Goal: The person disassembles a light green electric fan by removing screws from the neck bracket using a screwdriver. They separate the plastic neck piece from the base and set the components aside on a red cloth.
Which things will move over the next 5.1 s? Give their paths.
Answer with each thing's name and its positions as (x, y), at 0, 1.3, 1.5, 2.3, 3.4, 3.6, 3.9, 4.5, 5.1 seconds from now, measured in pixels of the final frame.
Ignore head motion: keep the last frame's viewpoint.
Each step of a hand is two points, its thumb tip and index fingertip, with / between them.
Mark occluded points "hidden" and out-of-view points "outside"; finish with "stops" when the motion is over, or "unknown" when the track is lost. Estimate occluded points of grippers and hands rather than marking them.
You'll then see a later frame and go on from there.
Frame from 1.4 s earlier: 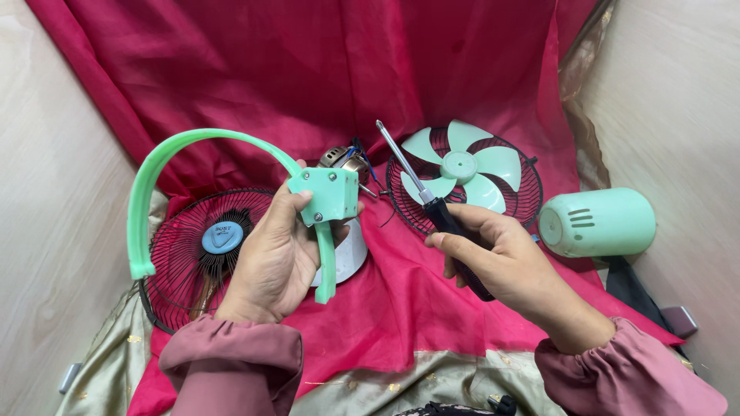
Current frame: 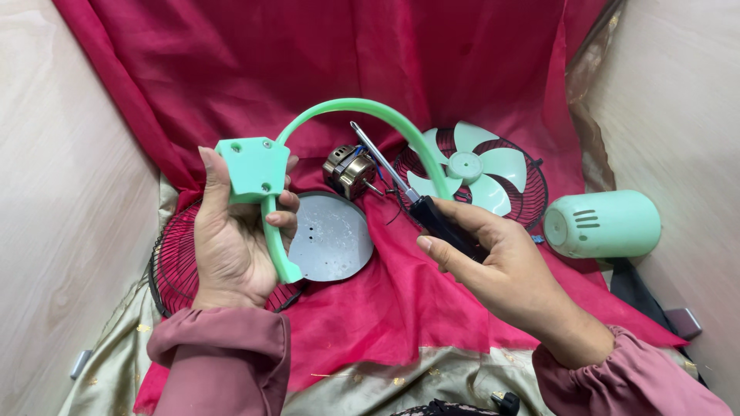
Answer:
light green curved fan neck bracket: (257, 168) (299, 197) (299, 197) (300, 213) (292, 238) (300, 253) (299, 255) (305, 260) (306, 264)
black-handled screwdriver: (421, 208) (402, 220) (401, 212) (367, 196) (350, 189) (347, 201) (342, 208) (328, 217) (333, 208)
left hand: (193, 155)/(264, 154) (315, 200)/(309, 194) (317, 201)/(310, 195) (318, 218)/(305, 208) (307, 244)/(302, 238) (314, 259)/(312, 251) (315, 264)/(314, 262) (320, 268)/(319, 266) (322, 270)/(322, 271)
right hand: (426, 246)/(418, 208) (421, 250)/(404, 208) (424, 236)/(402, 202) (378, 206)/(363, 192) (354, 156)/(367, 145) (341, 163)/(342, 127) (342, 187)/(327, 162) (324, 206)/(309, 140) (331, 185)/(318, 132)

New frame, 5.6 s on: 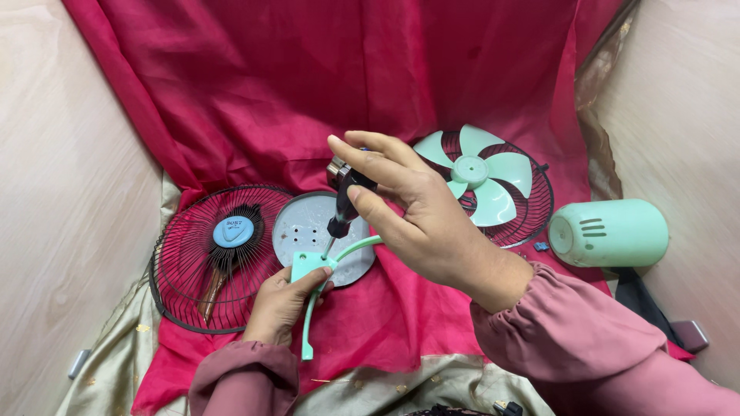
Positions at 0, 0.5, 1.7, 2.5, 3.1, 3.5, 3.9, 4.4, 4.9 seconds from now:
light green curved fan neck bracket: (310, 263) (248, 178) (257, 189) (344, 175) (336, 180) (296, 189) (297, 194) (257, 185) (261, 188)
black-handled screwdriver: (343, 213) (383, 103) (406, 175) (447, 232) (445, 251) (416, 241) (399, 253) (395, 221) (402, 200)
left hand: (326, 271)/(325, 272) (261, 188)/(257, 180) (291, 192)/(255, 167) (371, 188)/(337, 141) (371, 188)/(321, 155) (324, 199)/(277, 172) (314, 209)/(287, 181) (287, 179)/(259, 169) (288, 185)/(267, 177)
right hand: (351, 195)/(330, 139) (478, 58)/outside (502, 159)/(474, 162) (505, 256)/(486, 243) (504, 276)/(478, 264) (484, 262)/(460, 268) (444, 294)/(421, 263) (445, 265)/(433, 227) (448, 235)/(439, 188)

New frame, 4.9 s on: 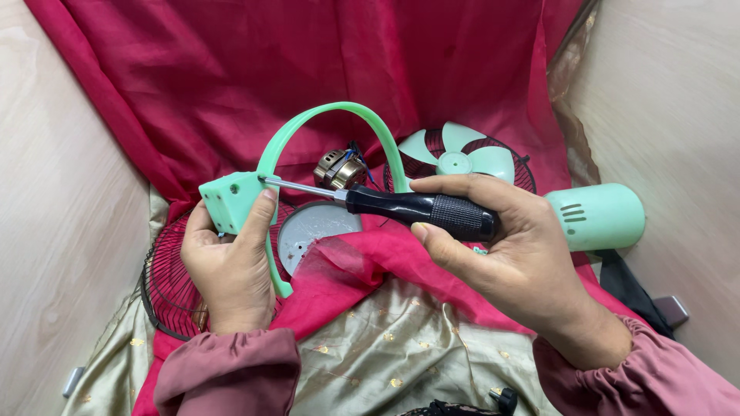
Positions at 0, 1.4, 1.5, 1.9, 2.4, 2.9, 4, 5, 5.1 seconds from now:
light green curved fan neck bracket: (239, 198) (253, 231) (253, 232) (254, 230) (253, 231) stops
black-handled screwdriver: (376, 202) (352, 203) (349, 205) (351, 193) (352, 194) (357, 182) (353, 185) (337, 185) (335, 189)
left hand: (266, 193)/(245, 186) (278, 227)/(257, 220) (278, 227)/(257, 219) (280, 226)/(256, 216) (280, 227)/(258, 217) (281, 228)/(257, 220) (281, 229)/(257, 222) stops
right hand: (423, 234)/(412, 189) (381, 207)/(387, 163) (385, 216)/(387, 168) (399, 198)/(403, 120) (380, 196)/(393, 128) (406, 165)/(422, 88) (393, 161)/(401, 94) (395, 182)/(398, 106) (382, 190)/(387, 116)

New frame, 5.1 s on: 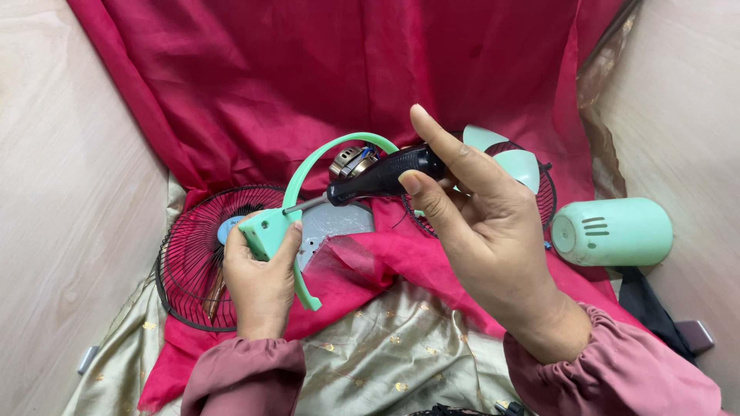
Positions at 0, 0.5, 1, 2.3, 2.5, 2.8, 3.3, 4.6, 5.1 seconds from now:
light green curved fan neck bracket: (269, 229) (270, 230) (269, 233) (260, 227) (255, 227) (252, 229) (247, 231) (266, 229) (264, 232)
black-handled screwdriver: (363, 185) (364, 188) (366, 190) (337, 179) (319, 175) (316, 176) (328, 168) (354, 167) (346, 166)
left hand: (295, 224)/(272, 219) (298, 226)/(274, 219) (296, 227)/(273, 221) (286, 220)/(264, 216) (280, 219)/(259, 219) (277, 220)/(258, 221) (269, 224)/(254, 221) (290, 220)/(263, 218) (290, 224)/(262, 222)
right hand: (410, 188)/(419, 113) (407, 188)/(425, 117) (419, 181)/(433, 122) (387, 176)/(393, 120) (376, 193)/(372, 133) (362, 180)/(359, 134) (376, 164)/(382, 110) (395, 157)/(426, 80) (387, 158)/(406, 83)

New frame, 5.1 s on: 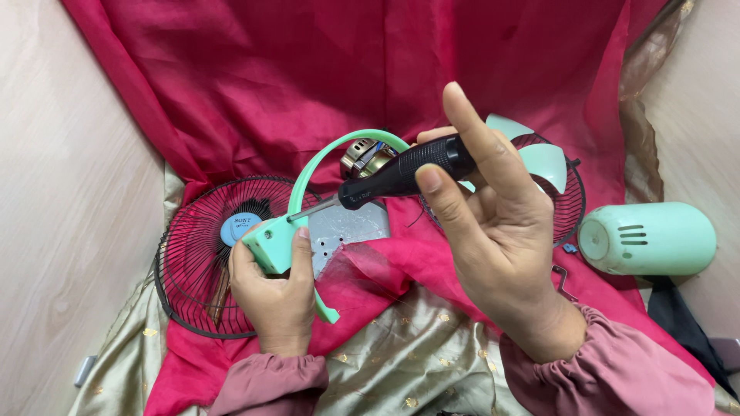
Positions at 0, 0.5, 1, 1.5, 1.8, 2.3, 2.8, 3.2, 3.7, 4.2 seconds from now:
black-handled screwdriver: (377, 185) (390, 182) (393, 188) (385, 198) (381, 202) (366, 188) (360, 186) (349, 203) (349, 197) (347, 204)
left hand: (302, 232)/(272, 229) (309, 235)/(275, 228) (311, 235)/(276, 230) (292, 225)/(284, 223) (295, 226)/(284, 225) (297, 230)/(283, 231) (296, 239)/(280, 234) (296, 245)/(279, 239) stops
right hand: (426, 177)/(453, 89) (439, 166)/(464, 80) (434, 176)/(456, 97) (443, 206)/(450, 140) (435, 214)/(436, 146) (411, 191)/(406, 131) (406, 187)/(403, 115) (376, 191)/(382, 108) (380, 197)/(388, 106) (376, 192)/(374, 104)

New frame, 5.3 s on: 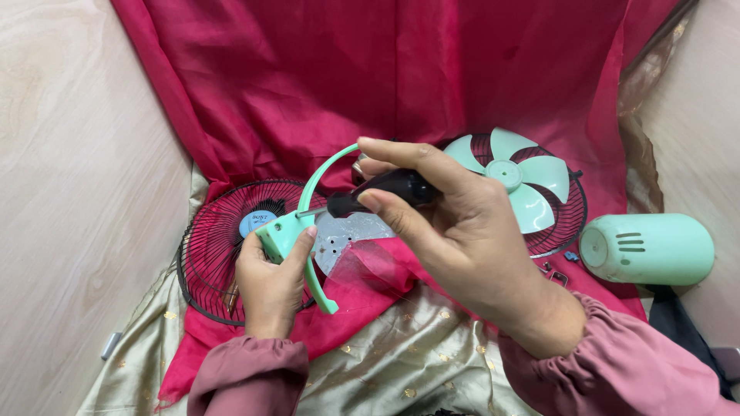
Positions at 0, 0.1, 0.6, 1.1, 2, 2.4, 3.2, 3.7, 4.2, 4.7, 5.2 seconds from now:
light green curved fan neck bracket: (284, 233) (291, 226) (298, 188) (319, 188) (343, 176) (342, 178) (341, 186) (338, 187) (339, 190) (338, 196) (338, 204)
black-handled screwdriver: (354, 202) (372, 199) (418, 204) (434, 209) (443, 218) (421, 231) (420, 218) (418, 223) (415, 222) (412, 224) (408, 231)
left hand: (309, 230)/(293, 231) (316, 224)/(298, 220) (325, 188)/(306, 180) (342, 192)/(326, 177) (367, 185)/(347, 161) (367, 192)/(337, 157) (363, 197)/(349, 179) (358, 193)/(339, 179) (362, 198)/(343, 182) (362, 211)/(338, 190) (360, 218)/(338, 195)
right hand: (377, 203)/(367, 147) (394, 204)/(391, 167) (455, 237)/(446, 199) (457, 247)/(443, 193) (473, 207)/(450, 235) (433, 261)/(420, 232) (436, 235)/(422, 204) (430, 241)/(416, 204) (428, 238)/(414, 201) (425, 242)/(404, 204) (427, 233)/(409, 217)

